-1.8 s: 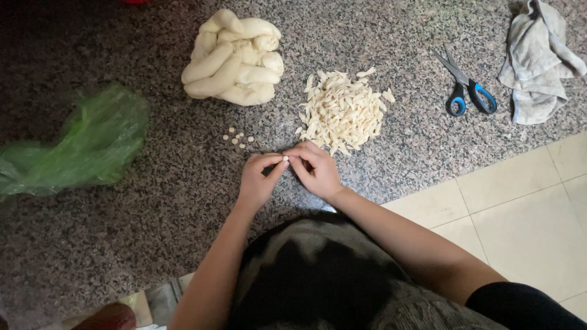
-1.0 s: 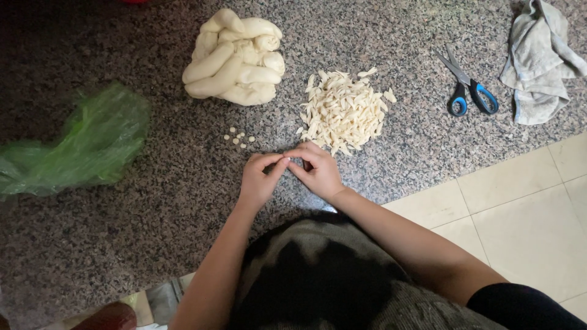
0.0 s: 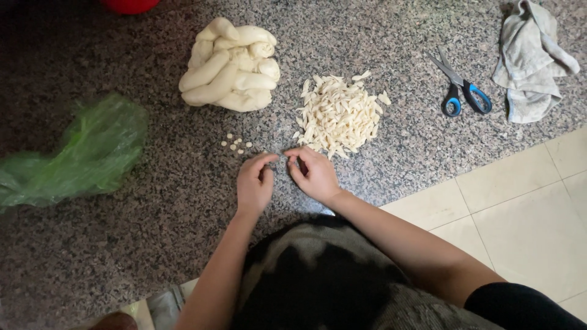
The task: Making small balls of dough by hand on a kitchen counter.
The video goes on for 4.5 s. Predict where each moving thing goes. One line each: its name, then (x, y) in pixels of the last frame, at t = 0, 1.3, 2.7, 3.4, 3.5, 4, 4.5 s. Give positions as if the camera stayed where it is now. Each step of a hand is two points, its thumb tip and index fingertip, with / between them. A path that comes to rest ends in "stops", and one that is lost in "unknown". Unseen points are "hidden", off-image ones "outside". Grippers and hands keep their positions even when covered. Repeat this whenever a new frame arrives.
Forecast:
small dough ball: hidden (319, 120) (285, 151) stops
left hand: (266, 167)/(276, 155) (281, 161)/(282, 147) (282, 152)/(282, 147) stops
right hand: (291, 165)/(287, 156) (316, 123)/(313, 121) (283, 155)/(285, 153) (287, 153)/(284, 150) stops

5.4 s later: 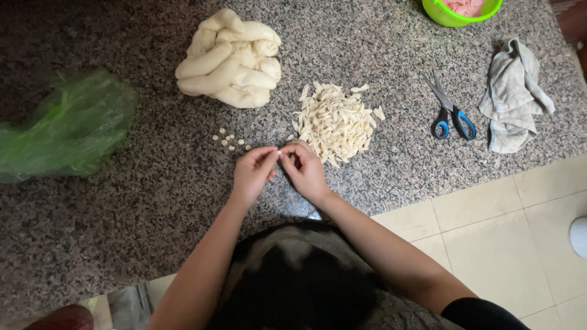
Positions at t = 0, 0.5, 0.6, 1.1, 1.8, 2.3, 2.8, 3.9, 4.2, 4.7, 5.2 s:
left hand: (275, 155)/(276, 151) (272, 155)/(274, 148) (270, 154)/(269, 144) (272, 156)/(269, 146) (269, 150)/(269, 147) (274, 154)/(274, 148) (269, 154)/(267, 145) (275, 160)/(273, 150) (276, 156)/(275, 149) (275, 157)/(281, 161) (274, 154)/(279, 153)

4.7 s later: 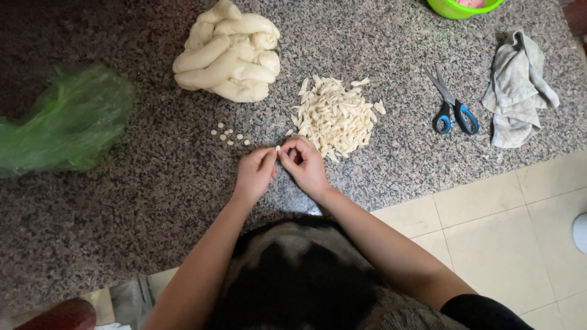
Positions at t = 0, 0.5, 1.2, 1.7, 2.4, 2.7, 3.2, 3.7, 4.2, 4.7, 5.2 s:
small dough ball: (278, 148) (273, 145) (277, 147) (277, 147) (274, 147) (276, 146) (278, 148) (276, 149) (276, 150) (275, 151) (232, 139)
left hand: (273, 152)/(280, 157) (273, 149)/(278, 148) (274, 151)/(278, 145) (275, 149)/(276, 149) (272, 149)/(275, 147) (272, 151)/(277, 148) (275, 150)/(276, 147) (272, 151)/(266, 144) (273, 150)/(266, 140) (271, 148)/(267, 141) (268, 146)/(264, 137)
right hand: (279, 152)/(282, 151) (281, 151)/(281, 148) (280, 149)/(276, 142) (281, 148)/(275, 140) (277, 154)/(277, 140) (279, 150)/(276, 142) (279, 151)/(276, 141) (277, 155)/(275, 143) (277, 154)/(275, 143) (276, 153)/(275, 142) (276, 154)/(276, 147)

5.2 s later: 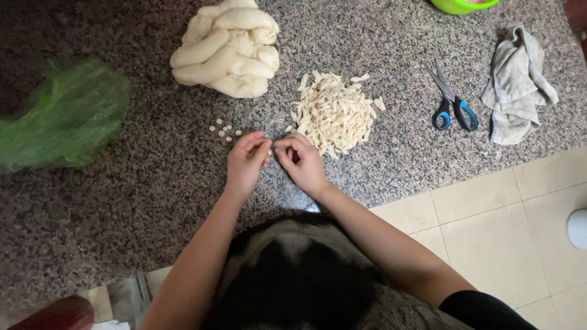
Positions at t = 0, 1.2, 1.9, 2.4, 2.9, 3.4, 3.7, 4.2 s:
small dough strip: (380, 104) (380, 104) (380, 104) (380, 104) (379, 105) (358, 110) (290, 141) (285, 147)
left hand: (268, 142)/(263, 134) (254, 145)/(264, 129) (277, 165)/(284, 148) (294, 163)/(310, 142) (290, 162)/(297, 144) (285, 159)/(296, 148) (286, 153)/(283, 145) (281, 149)/(281, 147)
right hand: (276, 151)/(275, 144) (288, 148)/(281, 142) (381, 118)/(382, 107) (366, 122)/(368, 112) (380, 110)/(383, 110) (355, 113)/(362, 101) (293, 145)/(291, 130) (286, 152)/(283, 139)

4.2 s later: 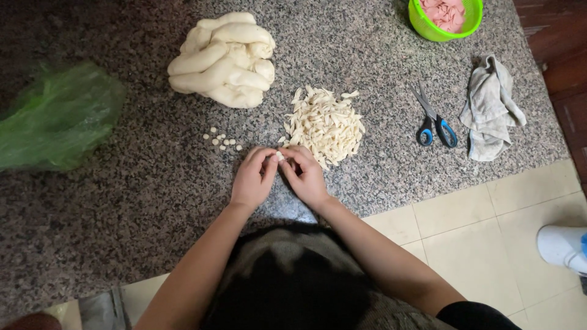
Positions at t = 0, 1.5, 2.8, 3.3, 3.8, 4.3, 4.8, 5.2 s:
left hand: (276, 158)/(276, 156) (268, 163)/(268, 162) (273, 164)/(280, 153) (272, 165)/(279, 151) (273, 158)/(273, 155) (276, 163)/(279, 157) (276, 163)/(279, 158) (284, 171)/(281, 167)
right hand: (280, 161)/(278, 148) (299, 151)/(295, 152) (291, 152)/(282, 149) (282, 159)/(281, 151) (288, 154)/(286, 157) (283, 156)/(283, 162) (278, 161)/(284, 159) (276, 165)/(287, 166)

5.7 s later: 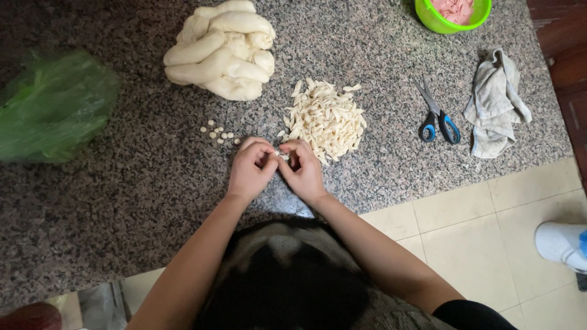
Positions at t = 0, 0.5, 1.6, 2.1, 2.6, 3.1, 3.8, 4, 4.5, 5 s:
left hand: (273, 157)/(272, 155) (270, 150)/(272, 152) (275, 152)/(276, 148) (270, 145)/(275, 150) (272, 149)/(273, 153) (274, 148)/(277, 153) (279, 153)/(282, 146) (279, 153)/(280, 148) (274, 153)/(274, 154) (276, 150)/(276, 146)
right hand: (274, 157)/(280, 147) (281, 154)/(279, 151) (283, 153)/(279, 149) (282, 152)/(280, 149) (279, 153)/(278, 146) (280, 152)/(281, 152) stops

